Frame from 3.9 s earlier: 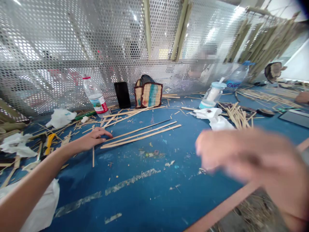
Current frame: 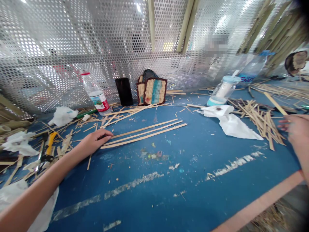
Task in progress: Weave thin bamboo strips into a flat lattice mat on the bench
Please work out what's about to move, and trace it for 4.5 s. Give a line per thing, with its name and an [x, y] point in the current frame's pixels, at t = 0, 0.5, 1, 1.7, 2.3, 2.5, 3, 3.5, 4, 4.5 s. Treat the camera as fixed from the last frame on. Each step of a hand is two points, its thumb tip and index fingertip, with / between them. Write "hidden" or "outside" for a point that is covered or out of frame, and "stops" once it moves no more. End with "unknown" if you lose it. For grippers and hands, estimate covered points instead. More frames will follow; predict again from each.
thin bamboo strip: hidden hidden [255, 80] [150, 147] [123, 111] [126, 113] [131, 110] [152, 119] [140, 115] [139, 123]

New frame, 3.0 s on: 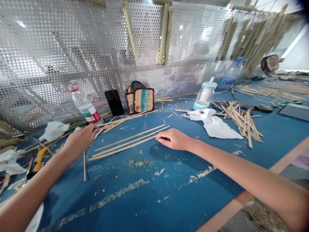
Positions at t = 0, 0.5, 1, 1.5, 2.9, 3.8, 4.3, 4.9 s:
thin bamboo strip: [121, 120] [137, 129] [125, 125] [127, 132] [125, 135] stops
thin bamboo strip: hidden hidden hidden hidden hidden [266, 87] [200, 90] hidden
left hand: [98, 129]/[97, 131] [108, 139]/[108, 137] [95, 142]/[104, 138] [100, 143]/[105, 141] [97, 141]/[99, 139] [97, 142]/[99, 139] [99, 143]/[101, 142] [98, 143]/[100, 142]
right hand: [159, 140]/[156, 142] [162, 132]/[157, 129] [151, 110]/[152, 109] [155, 119]/[155, 119] [232, 105]/[238, 106] [261, 94]/[258, 89] [202, 94]/[196, 89] unknown

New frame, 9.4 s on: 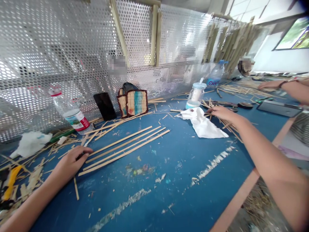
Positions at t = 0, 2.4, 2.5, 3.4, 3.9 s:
right hand: [213, 112]/[208, 112] [223, 105]/[218, 106] unknown

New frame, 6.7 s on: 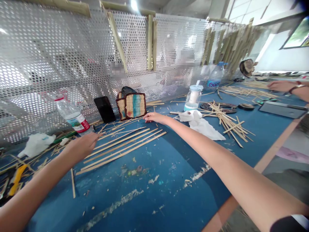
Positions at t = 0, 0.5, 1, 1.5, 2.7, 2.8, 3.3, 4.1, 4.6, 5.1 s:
thin bamboo strip: [122, 126] [118, 134] [114, 139] [114, 138] [114, 137] [110, 139] stops
long thin bamboo strip: hidden hidden hidden hidden hidden hidden hidden [120, 103] [39, 120] [120, 171]
left hand: [98, 138]/[102, 136] [98, 144]/[102, 141] [95, 146]/[97, 145] [98, 147]/[97, 146] [94, 145]/[95, 145] [92, 144]/[93, 145] [90, 143]/[91, 144] [89, 139]/[91, 140] [60, 112]/[77, 129] [131, 161]/[129, 193]
right hand: [145, 120]/[143, 120] [145, 122]/[142, 123] [143, 126]/[140, 127] [143, 125]/[140, 126] [143, 126]/[139, 126] [145, 122]/[140, 122] [152, 118]/[149, 117] [157, 105]/[155, 106] [127, 130]/[128, 131] [112, 131]/[112, 133]

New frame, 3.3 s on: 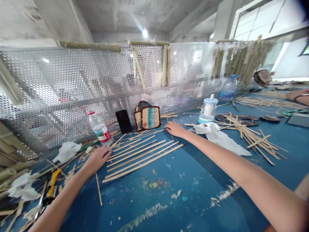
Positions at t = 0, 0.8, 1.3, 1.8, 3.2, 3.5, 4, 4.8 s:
long thin bamboo strip: hidden [139, 115] [87, 131] [150, 181] [193, 164] [196, 165] [200, 163] [203, 167]
left hand: [112, 151]/[113, 153] [113, 148]/[113, 149] [101, 125]/[110, 139] [160, 171]/[160, 204] [143, 164]/[143, 160] [144, 165]/[143, 161] [144, 166]/[146, 162] [144, 165]/[145, 158]
right hand: [167, 129]/[164, 128] [173, 117]/[171, 118] [152, 141]/[152, 142] [141, 142]/[138, 143] [177, 134]/[179, 133] [175, 136]/[178, 134] [174, 126]/[178, 127] [171, 136]/[173, 136]

